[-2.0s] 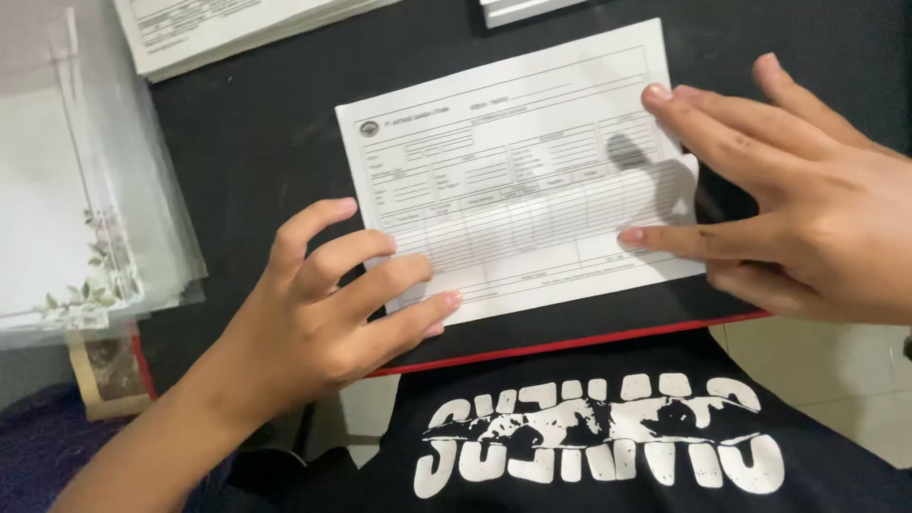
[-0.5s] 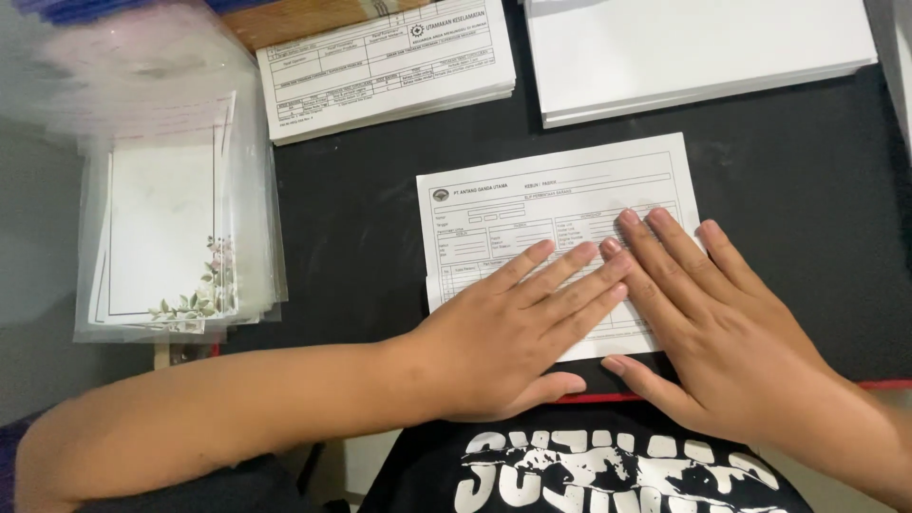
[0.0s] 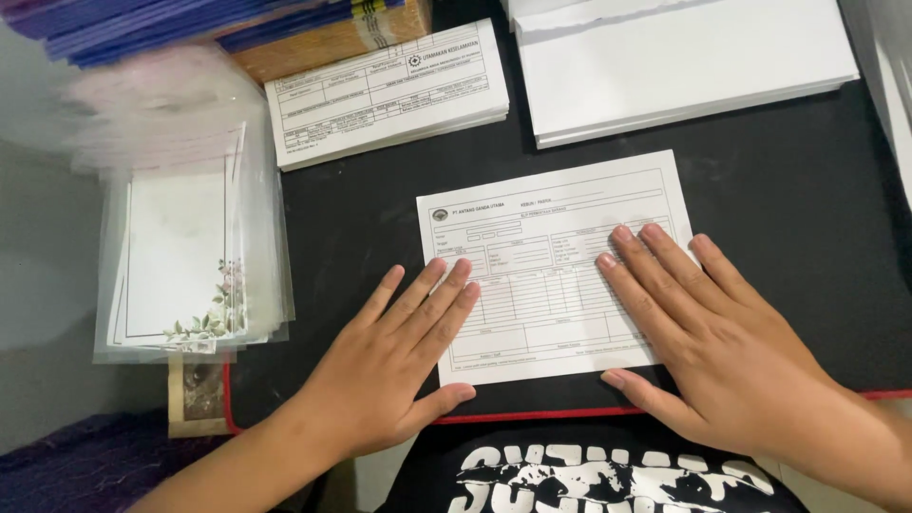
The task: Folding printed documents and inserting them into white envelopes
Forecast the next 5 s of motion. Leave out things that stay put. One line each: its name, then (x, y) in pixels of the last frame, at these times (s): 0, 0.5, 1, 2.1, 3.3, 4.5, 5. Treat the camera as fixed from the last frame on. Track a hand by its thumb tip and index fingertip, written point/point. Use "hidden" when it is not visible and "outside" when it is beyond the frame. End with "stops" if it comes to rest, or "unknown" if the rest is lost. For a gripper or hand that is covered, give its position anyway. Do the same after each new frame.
small printed form with logo: (556, 268) (552, 270) (569, 265) (574, 226) (579, 274) (553, 229) (549, 228)
left hand: (476, 392)/(476, 288) (471, 349)/(473, 353) (485, 351)/(522, 303) (393, 250)/(396, 187) (447, 286)/(454, 235) (441, 283)/(420, 266) (487, 293)/(515, 246)
right hand: (606, 380)/(601, 258) (635, 383)/(599, 265) (714, 326)/(645, 279) (788, 138)/(741, 79) (680, 237)/(622, 223) (681, 233)/(672, 131) (664, 225)/(658, 204)

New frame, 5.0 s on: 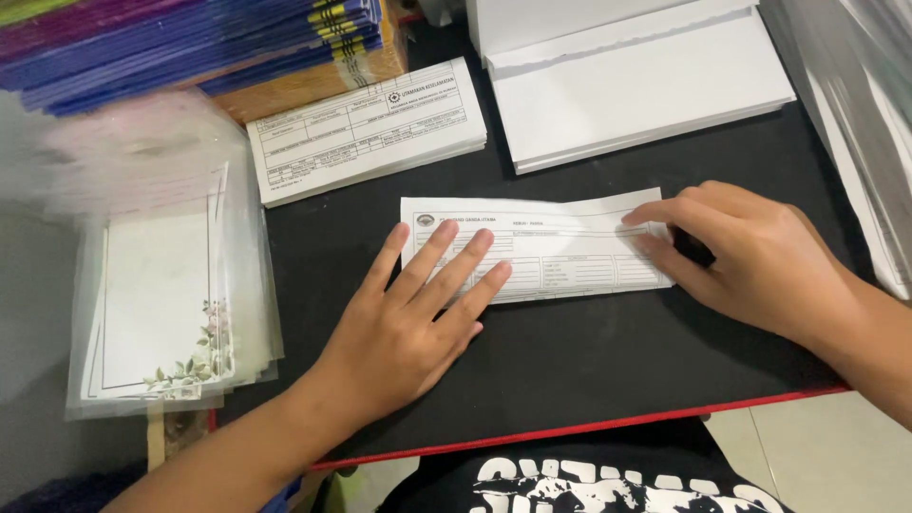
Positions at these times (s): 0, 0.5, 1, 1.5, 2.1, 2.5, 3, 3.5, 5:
left hand: (480, 315)/(505, 269) (464, 297)/(499, 282) (449, 295)/(490, 278) (461, 311)/(455, 258) (464, 312)/(451, 262) (455, 308)/(446, 262) (447, 310)/(429, 280) (444, 304)/(429, 275) (444, 306)/(434, 273)
right hand: (643, 241)/(635, 221) (649, 265)/(640, 223) (633, 281)/(634, 226) (635, 282)/(633, 228) (641, 282)/(634, 226) (644, 282)/(635, 222) (656, 291)/(634, 221) (652, 284)/(637, 223) (642, 274)/(646, 213)

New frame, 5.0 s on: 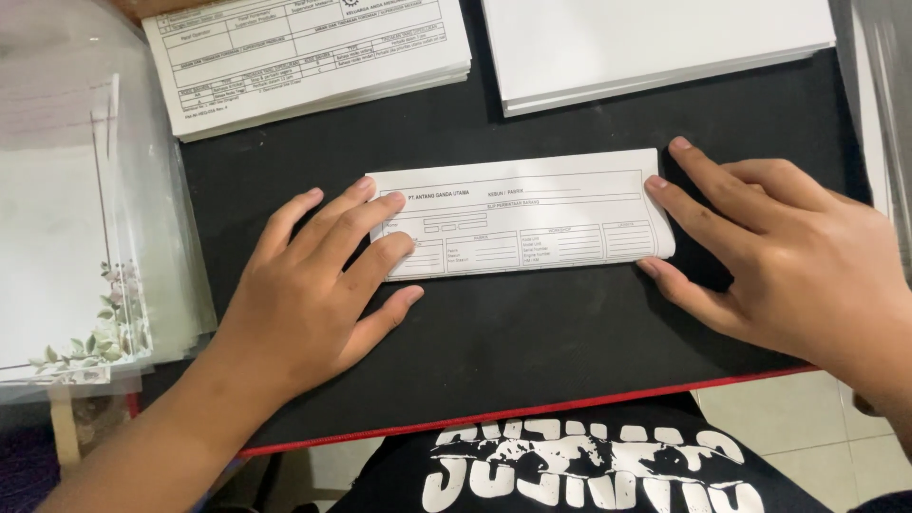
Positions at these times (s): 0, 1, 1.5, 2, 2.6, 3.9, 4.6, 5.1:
small printed form with logo: (519, 214) (521, 219) (522, 222) (562, 226) (504, 280) (497, 290) (517, 299) (521, 305)
left hand: (415, 285)/(404, 247) (415, 273)/(407, 263) (398, 264)/(396, 278) (410, 264)/(395, 311) (372, 266)/(360, 260) (374, 281)/(342, 267) (458, 300)/(422, 267) (429, 310)/(414, 303)
right hand: (642, 255)/(656, 185) (652, 258)/(654, 186) (655, 262)/(656, 190) (598, 270)/(590, 230) (593, 234)/(595, 227) (574, 255)/(581, 246) (557, 279)/(564, 271) (576, 285)/(584, 269)

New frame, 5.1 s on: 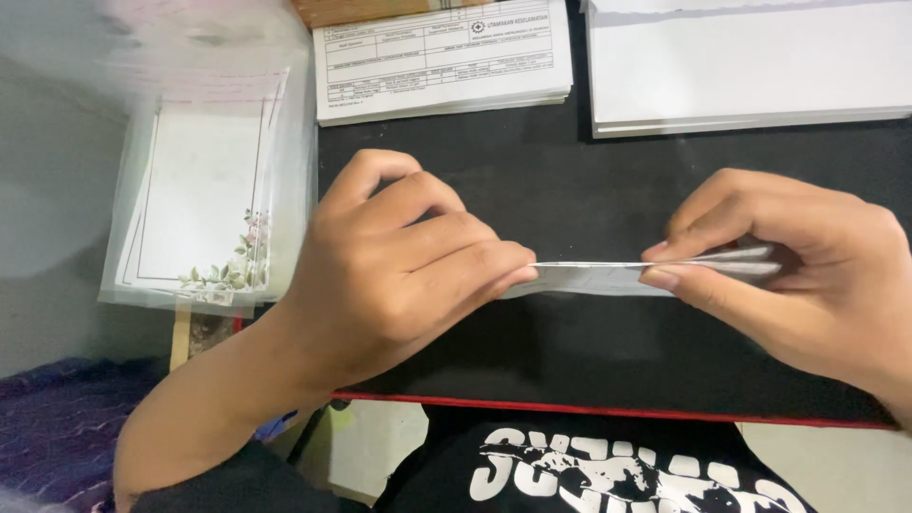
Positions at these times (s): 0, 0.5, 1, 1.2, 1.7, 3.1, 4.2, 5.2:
small printed form with logo: (598, 276) (596, 254) (575, 263) (566, 260) (547, 295) (544, 214) (476, 141) (468, 144)
left hand: (531, 254)/(515, 252) (508, 239)/(494, 235) (508, 244)/(498, 242) (509, 243)/(496, 237) (499, 281)/(501, 272) (367, 234)/(386, 217) (365, 129)/(351, 57) (437, 198)/(448, 101)
right hand: (646, 276)/(656, 263) (695, 230)/(686, 209) (683, 228)/(673, 213) (676, 223)/(667, 207) (680, 248)/(672, 228) (732, 193)/(732, 160) (682, 194)/(675, 128) (635, 236)/(613, 197)

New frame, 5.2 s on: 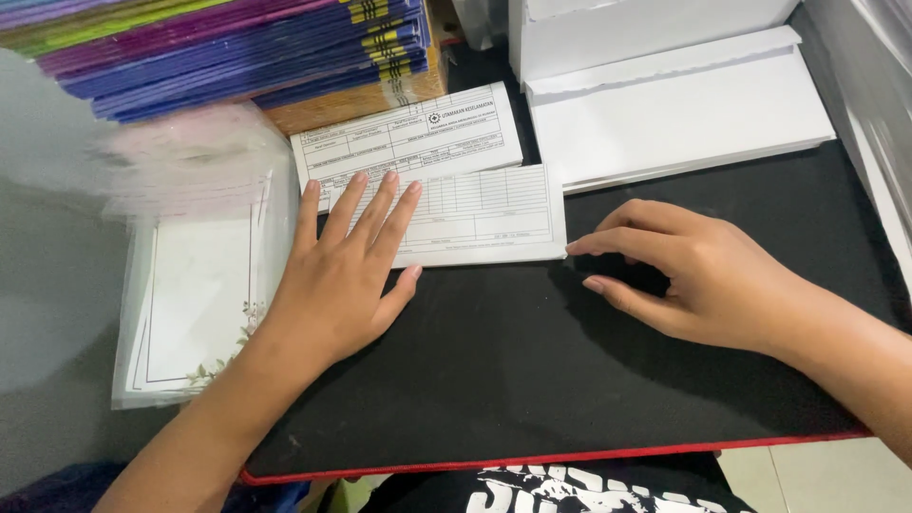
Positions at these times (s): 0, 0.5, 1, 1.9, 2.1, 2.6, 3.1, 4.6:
small printed form with logo: (439, 218) (406, 177) (406, 146) stops
left hand: (418, 269)/(416, 188) (373, 221)/(357, 177) (427, 278)/(411, 239) (416, 283)/(398, 231) (364, 250)/(352, 191) (514, 386)/(520, 303) (543, 332)/(534, 308) (548, 350)/(547, 300)
right hand: (597, 286)/(572, 253) (595, 293)/(570, 257) (594, 292)/(569, 256) (590, 296)/(567, 272) (586, 298)/(563, 274) (568, 324)/(552, 293) (572, 321)/(561, 289) (597, 322)/(582, 294)

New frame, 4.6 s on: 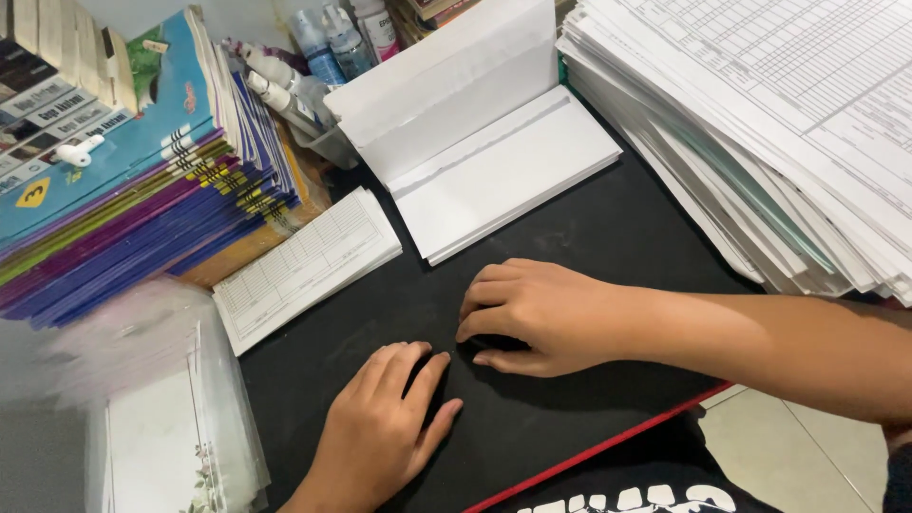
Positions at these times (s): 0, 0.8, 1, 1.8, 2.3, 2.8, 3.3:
large printed table sheet: (791, 78) (791, 78) (791, 78) (791, 78) (750, 85) (568, 300) (517, 380)
left hand: (457, 399)/(443, 356) (462, 407)/(447, 357) (460, 413)/(449, 360) (460, 411)/(450, 357) (459, 413)/(449, 360) (460, 398)/(466, 393) (465, 480)/(448, 472)
right hand: (479, 363)/(463, 343) (479, 322)/(469, 298) (481, 297)/(474, 263) (764, 199)/(802, 107) (796, 201)/(811, 146) (654, 493)/(615, 437) (613, 335)/(581, 279)

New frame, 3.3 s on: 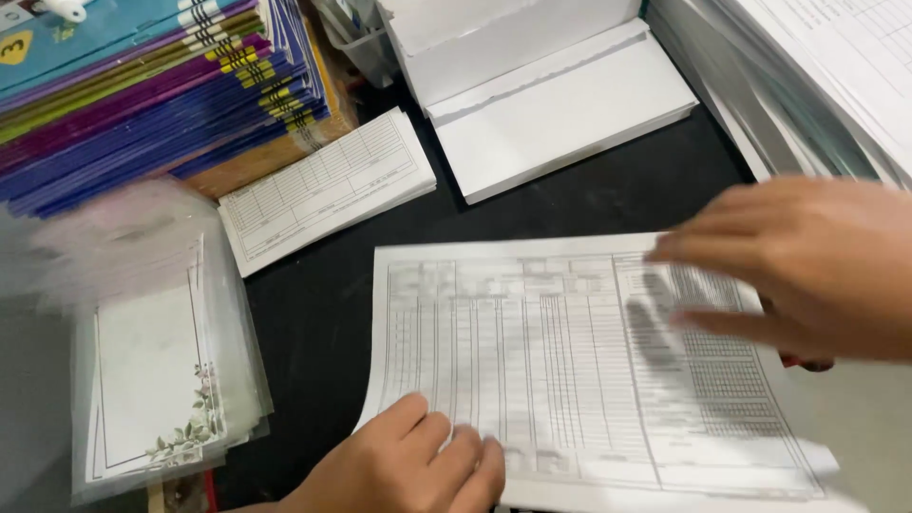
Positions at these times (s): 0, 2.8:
large printed table sheet: (591, 373) (574, 348)
box of white envelopes: (544, 83) (514, 57)
left hand: (503, 462)/(484, 450) (480, 83)/outside

